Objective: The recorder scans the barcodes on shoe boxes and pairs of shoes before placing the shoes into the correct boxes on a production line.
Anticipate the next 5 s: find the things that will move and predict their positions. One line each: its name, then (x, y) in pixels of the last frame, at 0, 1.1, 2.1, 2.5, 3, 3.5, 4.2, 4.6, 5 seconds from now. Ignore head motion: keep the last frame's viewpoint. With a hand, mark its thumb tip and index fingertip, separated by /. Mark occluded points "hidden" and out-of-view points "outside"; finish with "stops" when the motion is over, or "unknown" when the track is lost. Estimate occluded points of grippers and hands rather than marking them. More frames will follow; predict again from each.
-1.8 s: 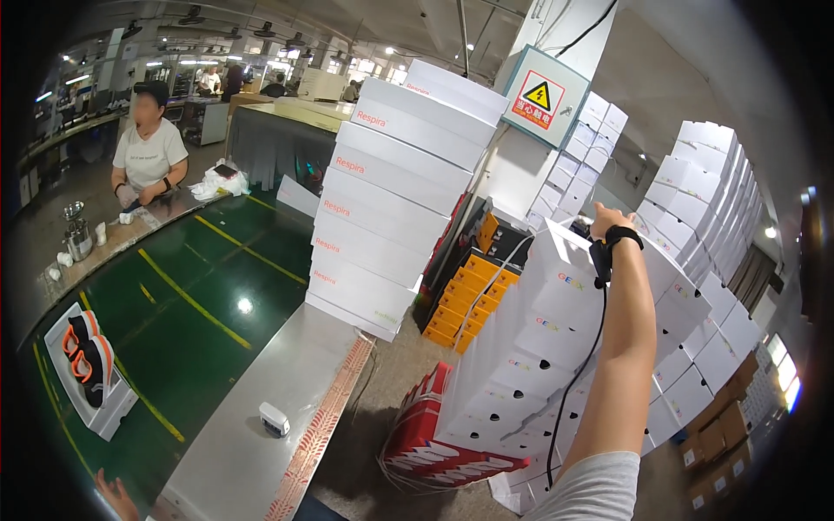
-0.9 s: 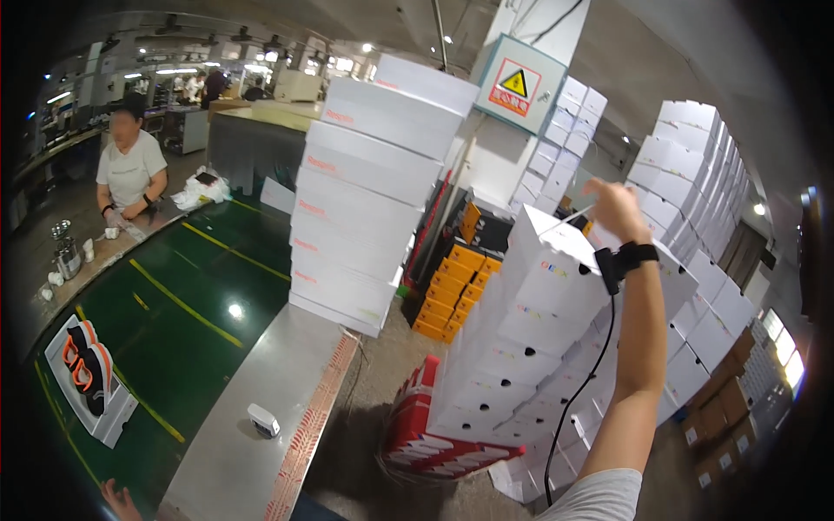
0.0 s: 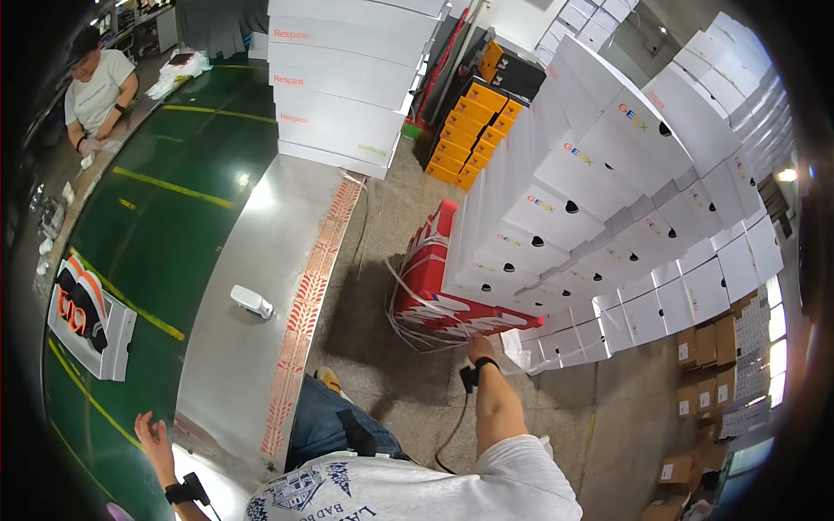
white plastic strap: (420, 298) (369, 320) hidden hidden hidden hidden hidden hidden hidden
white shoe box base: (602, 137) (602, 137) (602, 137) (602, 137) (313, 283) (164, 371) (153, 474) stops
white GEOX box lid: (623, 102) (623, 102) (623, 102) (623, 102) (290, 207) (114, 327) (118, 470) (105, 476) (108, 474)
left hand: (158, 423)/(149, 411) (162, 440)/(153, 427) (169, 448)/(158, 435) (177, 427)/(166, 413) (172, 459)/(160, 453) outside unknown
right hand: (464, 338)/(466, 335) (425, 335)/(428, 331) (415, 264)/(410, 261) (643, 140)/(670, 141) unknown

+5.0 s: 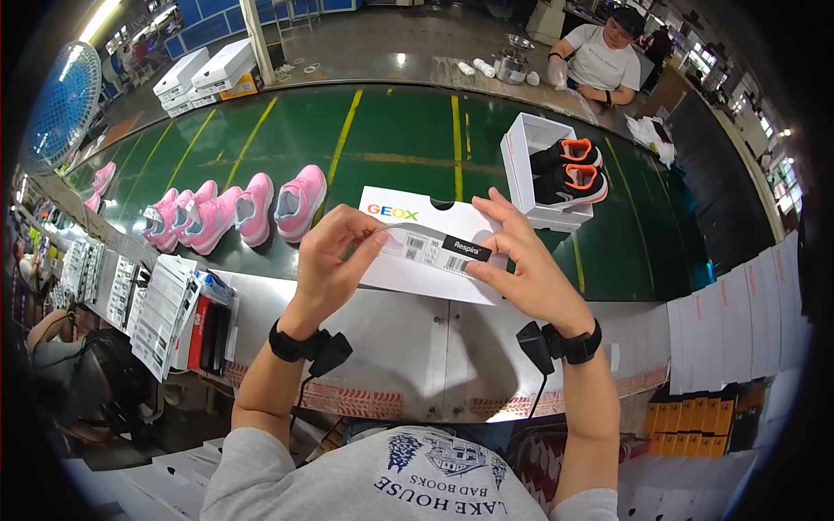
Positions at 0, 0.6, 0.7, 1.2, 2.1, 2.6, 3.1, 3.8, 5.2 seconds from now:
small white and black stamp: (599, 355) (599, 355) (599, 355) (599, 355) (599, 355) (599, 355) (599, 355) (599, 355) (502, 395)
white shoe box base: (430, 271) (442, 261) (443, 262) (451, 263) (516, 260) (501, 254) (501, 305) (437, 193) (497, 216)
white GEOX box lid: (425, 212) (438, 214) (440, 214) (448, 215) (471, 214) (483, 213) (504, 240) (516, 335) (533, 337)
barcode label: (437, 249) (448, 270) (449, 271) (455, 273) (501, 266) (480, 262) (508, 327) (416, 236) (427, 225)
pair of pink sneakers: (279, 206) (279, 206) (279, 206) (279, 206) (279, 206) (279, 206) (279, 206) (279, 206) (339, 161)
left hand: (381, 241)/(380, 233) (393, 263)/(392, 257) (394, 264)/(394, 257) (406, 267)/(407, 260) (429, 228)/(428, 185) (438, 223)/(442, 185) (481, 299)/(460, 226) (382, 224)/(382, 210) (330, 135)/(321, 148)
right hand: (472, 273)/(488, 267) (487, 289)/(511, 277) (489, 291)/(512, 278) (499, 292)/(522, 278) (438, 291)/(444, 243) (522, 301)/(556, 252) (531, 281)/(556, 226) (537, 393)/(532, 388) (510, 407)/(511, 390)

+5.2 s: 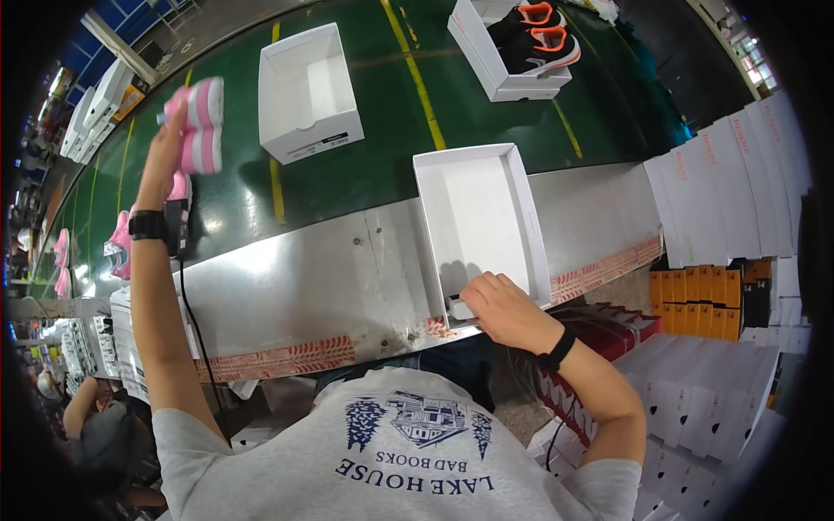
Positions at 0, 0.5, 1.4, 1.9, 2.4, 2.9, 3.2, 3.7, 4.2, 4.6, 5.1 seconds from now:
small white and black stamp: (463, 307) (568, 215) (567, 248) (567, 248) (567, 248) (567, 248) (567, 248) (567, 248) hidden hidden hidden
white shoe box base: (309, 95) (309, 95) (288, 92) (305, 91) (350, 83) (357, 75) (374, 71) stops
white GEOX box lid: (480, 228) (480, 228) (471, 225) (395, 173) (375, 148) (378, 126) (394, 125) (388, 133) stops
white shoe box base: hidden hidden hidden hidden hidden (748, 405) (737, 404) (781, 357) (386, 221) (250, 247) (244, 251)
white GEOX box lid: hidden hidden hidden hidden hidden (771, 405) (763, 407) hidden (385, 128) (234, 197) (218, 194)
barcode label: (322, 143) (322, 143) (346, 134) (381, 136) hidden hidden hidden hidden hidden hidden hidden
barcode label: hidden hidden (156, 212) (156, 212) (156, 212) hidden hidden hidden (181, 220) (191, 213) (249, 212)
pair of pink sneakers: (195, 126) (302, 59) (324, 69) (332, 56) (365, 67) (365, 60) (382, 53) (388, 52) stops
left hand: (183, 106)/(190, 119) (291, 22)/(302, 28) (321, 137)/(308, 133) (353, 139)/(338, 139) (350, 157)/(340, 156) (332, 129)/(322, 122) (336, 125)/(326, 102) (317, 204)/(305, 184) (185, 241)/(177, 233) (184, 217)/(175, 219) (207, 225)/(185, 209)
right hand: (477, 318)/(470, 300) (561, 232)/(576, 218) (535, 295)/(530, 282) (458, 183)/(449, 190) (419, 141)/(418, 142) (697, 349)/(710, 340) (729, 428)/(743, 436) (743, 435)/(754, 431) (510, 209)/(518, 175) (340, 203)/(318, 157) (328, 200)/(304, 173)

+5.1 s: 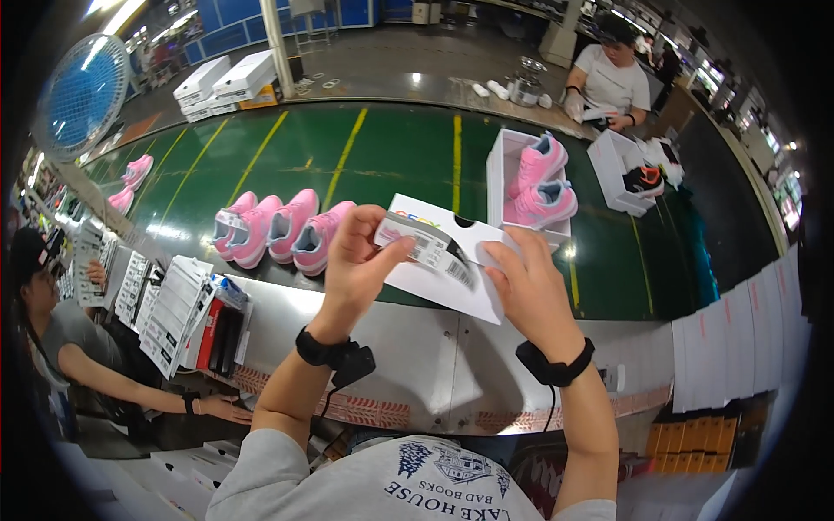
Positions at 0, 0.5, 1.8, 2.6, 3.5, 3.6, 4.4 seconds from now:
white shoe box base: (440, 276) (462, 281) (488, 271) (498, 266) (490, 283) (487, 271) (496, 220)
white GEOX box lid: (446, 224) (463, 231) (485, 226) (500, 224) (572, 330) (564, 334) (541, 349)
barcode label: (427, 250) (461, 266) (476, 280) (493, 276) hidden hidden (486, 263)
pair of pink sneakers: (308, 231) (308, 231) (308, 231) (308, 231) (308, 231) (308, 231) (379, 236)
left hand: (403, 238)/(389, 214) (425, 250)/(421, 242) (437, 272)/(436, 258) (435, 278)/(411, 218) (439, 344)/(435, 322) (436, 326)/(432, 305) (349, 274)/(348, 248)
right hand: (497, 273)/(496, 246) (493, 292)/(512, 285) (527, 286)/(539, 272) (527, 263)/(546, 226) (565, 388)/(579, 378) (560, 393)/(570, 385) (609, 382)/(629, 370)

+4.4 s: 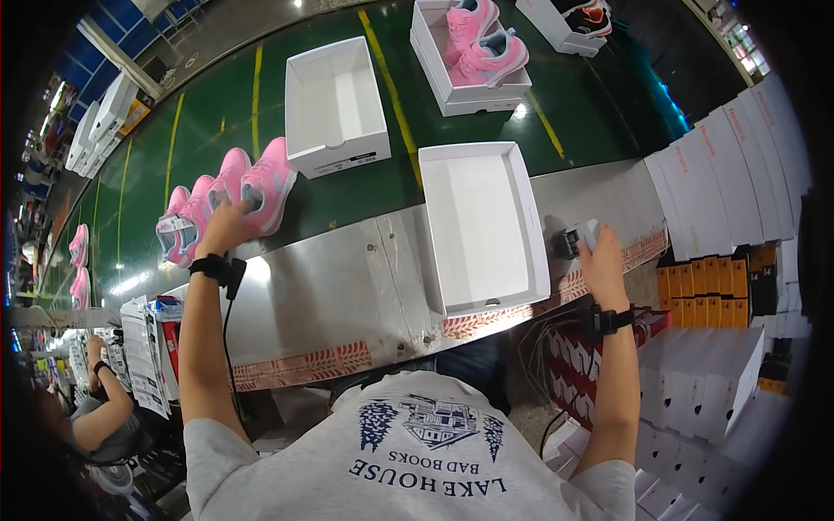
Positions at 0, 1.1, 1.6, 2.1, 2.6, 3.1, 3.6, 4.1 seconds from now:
small white and black stamp: (573, 240) (576, 220) (571, 239) stops
white shoe box base: (335, 107) (335, 107) (348, 105) (359, 83) (379, 87) (375, 66) (373, 55) (373, 55)
white GEOX box lid: (482, 225) (482, 225) (472, 228) (414, 187) (396, 153) (389, 121) (394, 116) (394, 116)
white shoe box base: hidden hidden hidden hidden hidden (722, 382) (725, 380) (599, 190)
white GEOX box lid: hidden hidden hidden hidden hidden (750, 389) (749, 380) (651, 122)
barcode label: (347, 163) (347, 163) (365, 157) (376, 133) hidden hidden hidden hidden
pair of pink sneakers: (253, 186) (372, 92) (360, 88) (369, 55) (397, 84) (386, 59) (396, 50) (396, 50)
left hand: (256, 234)/(246, 209) (361, 60)/(369, 65) (335, 163)/(323, 150) (350, 135)/(332, 132) (360, 163)/(343, 157) (344, 119)/(334, 116) (341, 186)/(330, 159) (215, 231)/(207, 223)
right hand: (582, 242)/(602, 223) (581, 225)/(596, 209) (522, 292)/(531, 278) (480, 211)/(469, 214) (430, 157)/(426, 153) (724, 393)/(734, 394) (719, 406)/(730, 419) (671, 287)/(660, 268)

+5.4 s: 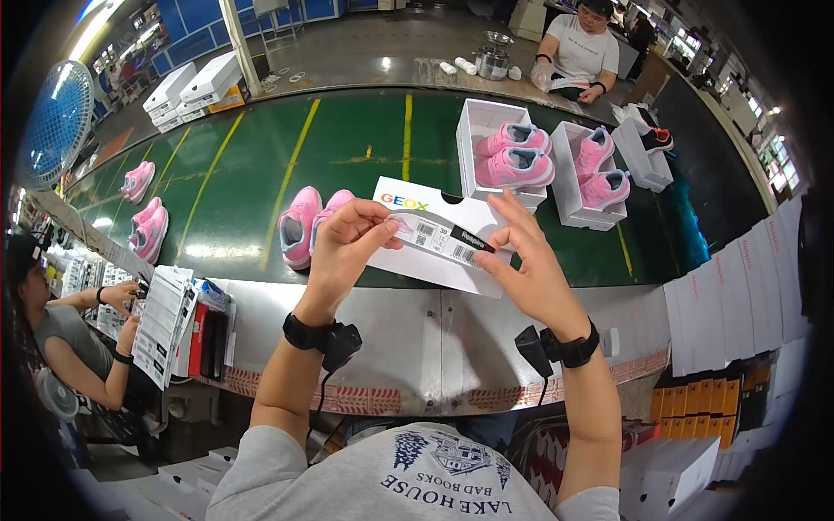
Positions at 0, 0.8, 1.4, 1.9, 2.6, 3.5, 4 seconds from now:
white shoe box base: (437, 258) (448, 247) (459, 242) (447, 234) (484, 279) (447, 182) (469, 190)
white GEOX box lid: (438, 206) (449, 203) (458, 199) (453, 198) (485, 224) (530, 319) (528, 325)
barcode label: (440, 237) (453, 257) (461, 251) (435, 242) (482, 294) (434, 235) (448, 229)
pair of pink sneakers: (313, 225) (313, 225) (313, 225) (313, 225) (313, 225) (313, 225) (377, 229)
left hand: (390, 224)/(389, 216) (403, 250)/(403, 242) (413, 246)/(411, 234) (488, 301)/(504, 254) (456, 225)/(425, 173) (409, 220)/(404, 212) (363, 271)/(362, 247)
right hand: (479, 265)/(491, 249) (493, 275)/(514, 269) (504, 264)/(521, 248) (512, 216)/(511, 194) (508, 269)/(524, 218) (520, 387)/(520, 384) (602, 346)/(625, 337)

